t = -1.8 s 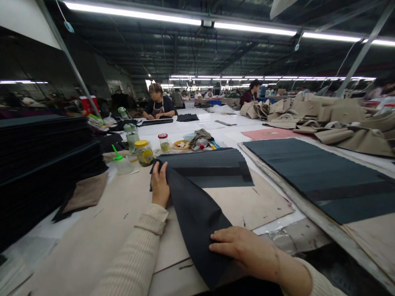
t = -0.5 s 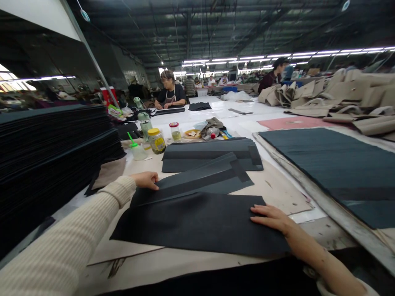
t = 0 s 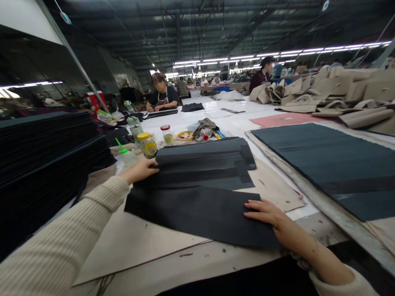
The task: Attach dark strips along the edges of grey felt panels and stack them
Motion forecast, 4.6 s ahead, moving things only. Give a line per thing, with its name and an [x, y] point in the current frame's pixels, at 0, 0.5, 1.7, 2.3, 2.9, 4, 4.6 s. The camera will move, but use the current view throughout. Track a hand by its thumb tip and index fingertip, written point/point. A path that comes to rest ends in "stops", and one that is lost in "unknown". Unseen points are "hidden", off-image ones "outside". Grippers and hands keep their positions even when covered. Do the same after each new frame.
grey felt panel with black back: [201, 214] [217, 214] [197, 208] [194, 209] [195, 208] [204, 211] [203, 213]
grey felt panel: [201, 176] [197, 166] [189, 170] stops
long dark strip: [201, 175] [196, 163] [187, 167] stops
left hand: [159, 171]/[159, 170] [163, 150]/[164, 149] [181, 199]/[183, 186] [182, 199]/[183, 186] [181, 199]/[183, 186] [168, 206]/[168, 193] [145, 213]/[149, 203]
right hand: [264, 223]/[244, 216] [287, 225]/[268, 223] [169, 252]/[174, 219] [245, 240]/[236, 216] [186, 248]/[186, 220] [260, 238]/[252, 215] [260, 240]/[252, 215]

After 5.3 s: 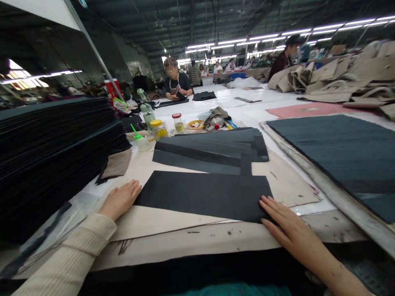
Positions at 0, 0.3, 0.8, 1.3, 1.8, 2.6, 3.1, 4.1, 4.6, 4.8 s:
grey felt panel with black back: [205, 195] [206, 194] [205, 194] [209, 208] [208, 207] [220, 202] [223, 196] [198, 201] [193, 199] [191, 198]
long dark strip: hidden hidden hidden [209, 194] [202, 198] [217, 198] [217, 197] [306, 183] [330, 183] [317, 171]
left hand: [140, 187]/[141, 182] [167, 200]/[170, 186] [170, 211]/[173, 192] [148, 183]/[148, 178] [152, 181]/[154, 175] [156, 185]/[158, 176] [159, 189]/[164, 181] [156, 185]/[158, 183] unknown
right hand: [267, 224]/[260, 203] [282, 226]/[272, 202] [285, 210]/[277, 204] [307, 174]/[311, 156] [214, 187]/[210, 183] [157, 199]/[155, 200] [169, 210]/[167, 216] [374, 174]/[377, 176] outside outside

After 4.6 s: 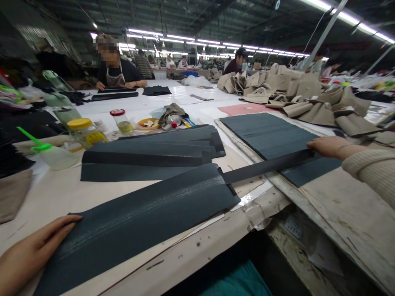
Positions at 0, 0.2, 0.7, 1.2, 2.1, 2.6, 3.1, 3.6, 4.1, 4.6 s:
grey felt panel with black back: [152, 221] [147, 222] [134, 225] [135, 223] [132, 222] [135, 219] [133, 222] [132, 224] [132, 222] [134, 218]
long dark strip: [267, 166] [258, 158] [251, 164] [249, 164] [249, 162] [244, 150] [244, 149] [245, 149] [239, 151] [238, 151]
right hand: [314, 150]/[314, 154] [302, 142]/[298, 143] [228, 202]/[229, 191] [229, 193]/[230, 196] [227, 180]/[228, 183] [221, 166]/[220, 167] [227, 188]/[222, 181] [221, 189]/[221, 188] [220, 177]/[221, 179] [216, 168]/[215, 168]

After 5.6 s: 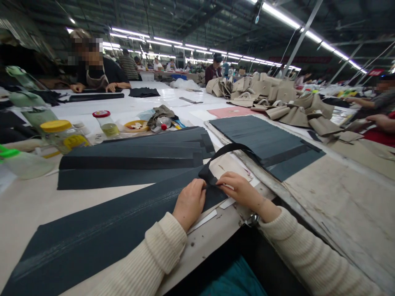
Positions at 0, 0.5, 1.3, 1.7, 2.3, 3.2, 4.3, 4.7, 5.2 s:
grey felt panel with black back: [120, 229] [122, 230] [135, 224] [137, 224] [135, 225] [131, 225] [140, 236] [139, 228] [125, 243]
long dark strip: [231, 146] [230, 148] [237, 147] [235, 148] [235, 149] [236, 150] [153, 201] [144, 201] [146, 209]
left hand: [203, 191]/[207, 188] [202, 187]/[207, 171] [206, 183]/[209, 181] [208, 185]/[210, 186] [207, 186]/[210, 181] [205, 189]/[208, 188] [100, 223]/[98, 211] [69, 215]/[69, 216] [9, 257]/[11, 244]
right hand: [222, 186]/[217, 186] [215, 168]/[215, 171] [213, 162]/[212, 164] [219, 180]/[213, 173] [223, 186]/[214, 185] [222, 195]/[216, 191] [213, 196]/[207, 181] [208, 201]/[203, 182] [210, 204]/[204, 183]

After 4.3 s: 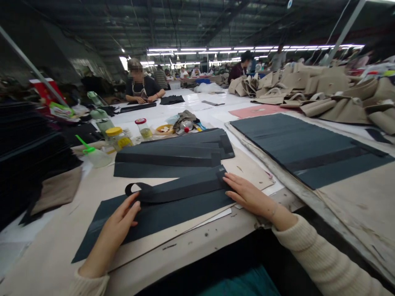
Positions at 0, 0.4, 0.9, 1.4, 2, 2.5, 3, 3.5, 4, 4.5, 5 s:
grey felt panel with black back: [164, 210] [163, 206] [154, 215] [153, 213] [145, 211] stops
long dark strip: [176, 192] [169, 192] [170, 198] [176, 199] stops
grey felt panel: [168, 164] [168, 164] [168, 164] [168, 164] [168, 164] [168, 164] [168, 164] [168, 164] [162, 161] [145, 156] [145, 158]
long dark strip: [166, 160] [166, 160] [166, 160] [166, 160] [166, 160] [166, 160] [166, 160] [166, 160] [160, 159] [147, 157] [142, 155]
left hand: [139, 202]/[137, 193] [121, 193]/[120, 194] [93, 212]/[93, 206] [94, 221]/[91, 211] [151, 205]/[154, 190] [118, 224]/[113, 208] [71, 227]/[68, 214] [187, 182]/[192, 178] [191, 183]/[195, 183] [190, 184]/[196, 178] unknown
right hand: [228, 194]/[223, 180] [223, 198]/[220, 181] [226, 202]/[220, 182] [227, 202]/[221, 181] [224, 201]/[218, 179] [218, 205]/[213, 184] [221, 184]/[216, 170] [216, 152]/[217, 148] [214, 156]/[212, 152] [187, 127]/[188, 126] [200, 136]/[199, 133]

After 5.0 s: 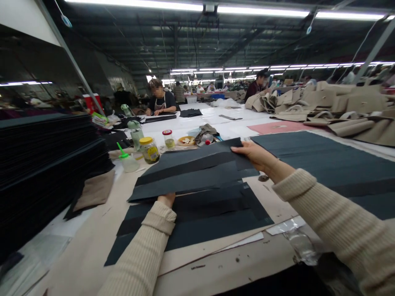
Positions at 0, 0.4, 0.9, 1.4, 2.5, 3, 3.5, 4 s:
grey felt panel: [188, 170] [204, 196] [209, 200] [191, 232] [190, 228] [180, 236] [170, 243] [170, 243]
long dark strip: [187, 168] [203, 193] [208, 195] [193, 221] [186, 222] [192, 220] [188, 222] [191, 224]
right hand: [231, 152]/[230, 148] [253, 182]/[247, 179] [261, 186]/[255, 182] [259, 198]/[256, 182] [253, 199]/[251, 189] [219, 208]/[216, 201] [122, 243]/[134, 234] [148, 232]/[152, 237]

